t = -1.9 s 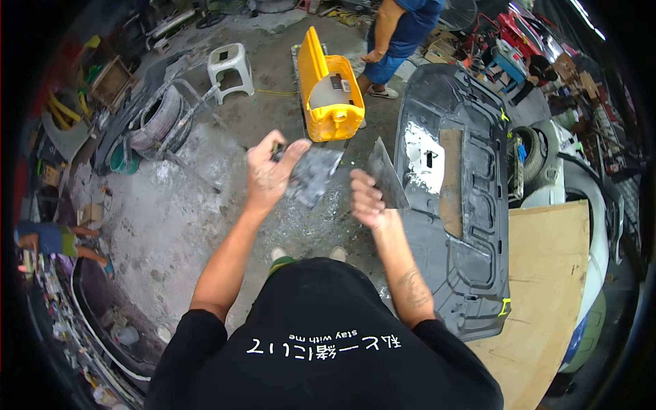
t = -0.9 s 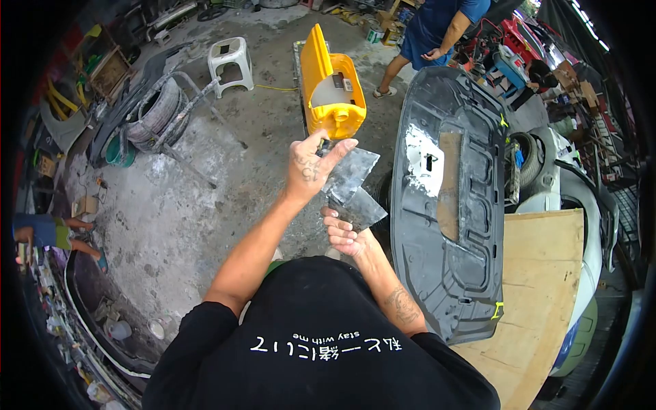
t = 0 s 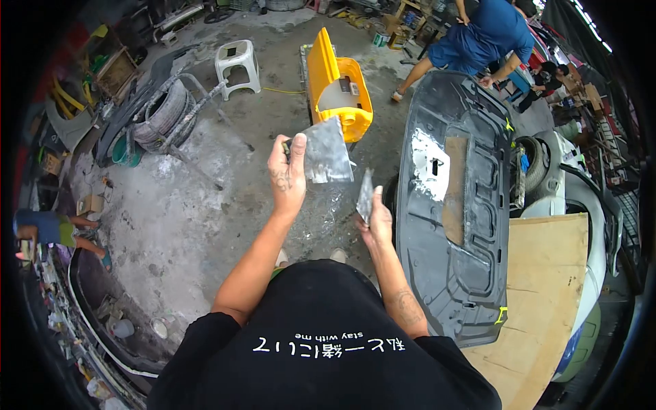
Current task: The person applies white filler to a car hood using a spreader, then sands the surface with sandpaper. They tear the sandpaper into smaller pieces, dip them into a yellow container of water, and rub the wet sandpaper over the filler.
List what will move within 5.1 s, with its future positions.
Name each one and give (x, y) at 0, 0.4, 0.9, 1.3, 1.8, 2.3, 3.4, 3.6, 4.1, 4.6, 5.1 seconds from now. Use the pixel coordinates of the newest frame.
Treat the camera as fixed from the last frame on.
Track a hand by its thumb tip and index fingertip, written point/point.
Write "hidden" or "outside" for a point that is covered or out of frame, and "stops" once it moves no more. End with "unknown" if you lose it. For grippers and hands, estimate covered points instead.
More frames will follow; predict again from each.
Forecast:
metal filler spreader with blue grip: (324, 153) (345, 172) (338, 182) (339, 184) (331, 186) (324, 187) (320, 196) (317, 201) (307, 202) (231, 271) (217, 260)
metal filler spreader with blue grip: (365, 197) (382, 196) (371, 193) (373, 190) (365, 189) (361, 187) (357, 193) (353, 197) (338, 213) (309, 335) (296, 386)
left hand: (307, 138)/(299, 154) (339, 184)/(323, 185) (351, 202)/(348, 186) (346, 200)/(341, 180) (340, 202)/(327, 170) (334, 203)/(325, 170) (331, 213)/(327, 182) (327, 220)/(325, 185) (290, 211)/(309, 199) (230, 266)/(230, 264) (197, 315)/(199, 313)
right hand: (380, 185)/(366, 200) (406, 183)/(383, 193) (399, 191)/(390, 193) (384, 185)/(396, 188) (373, 181)/(387, 182) (365, 180)/(381, 178) (358, 185)/(376, 177) (354, 189)/(372, 178) (347, 205)/(359, 201) (308, 367)/(309, 357) (299, 379)/(292, 385)

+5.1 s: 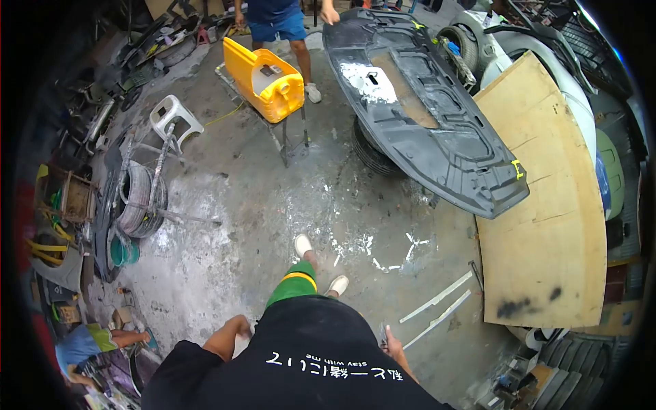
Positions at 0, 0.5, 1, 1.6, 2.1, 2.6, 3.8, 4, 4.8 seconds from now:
metal filler spreader with blue grip: (245, 261) (227, 257) (200, 266) (278, 150) (302, 137) (323, 127) (396, 127) stops
metal filler spreader with blue grip: (384, 336) (358, 330) (332, 322) (345, 179) (358, 164) (403, 134) (412, 133) stops
left hand: (254, 322)/(255, 322) (222, 258)/(227, 264) (202, 258)/(197, 263) (272, 145)/(265, 151) (299, 129)/(290, 129) (321, 121)/(310, 120) (393, 120)/(391, 127) (394, 124)/(388, 131) (325, 148)/(322, 153)
right hand: (383, 326)/(381, 337) (347, 337)/(349, 349) (324, 303)/(333, 314) (357, 171)/(355, 182) (376, 168)/(370, 174) (409, 141)/(410, 148) (414, 140)/(418, 142) (414, 140)/(421, 140) (426, 131)/(426, 134)

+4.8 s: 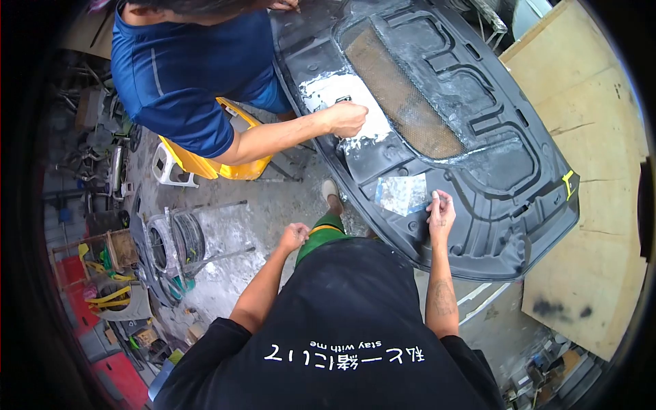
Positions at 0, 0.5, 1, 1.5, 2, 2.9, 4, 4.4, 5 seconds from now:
left hand: (308, 226)/(308, 231) (304, 240)/(305, 242) (311, 237)/(307, 238) (306, 238)/(305, 239) (308, 237)/(306, 238) (309, 239)/(307, 238) (307, 229)/(305, 231) (310, 183)/(313, 186) (319, 155)/(322, 128)
right hand: (435, 192)/(437, 190) (436, 175)/(446, 170) (436, 174)/(445, 170) (437, 174)/(444, 170) (435, 174)/(443, 170) (434, 173)/(442, 171) (436, 178)/(445, 171) (434, 206)/(457, 197) (428, 214)/(457, 197)

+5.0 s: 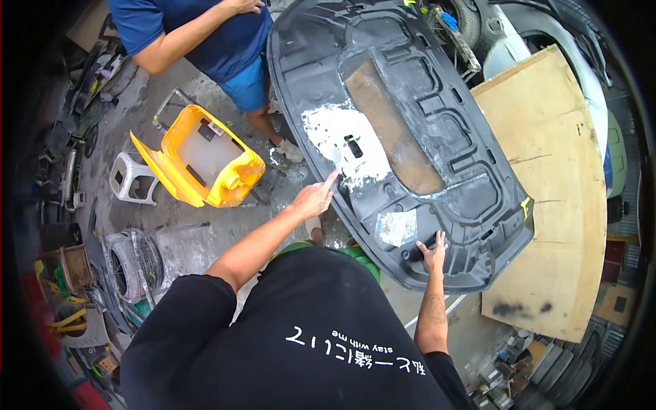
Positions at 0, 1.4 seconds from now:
left hand: (328, 192)/(335, 166) (350, 175)/(349, 142)

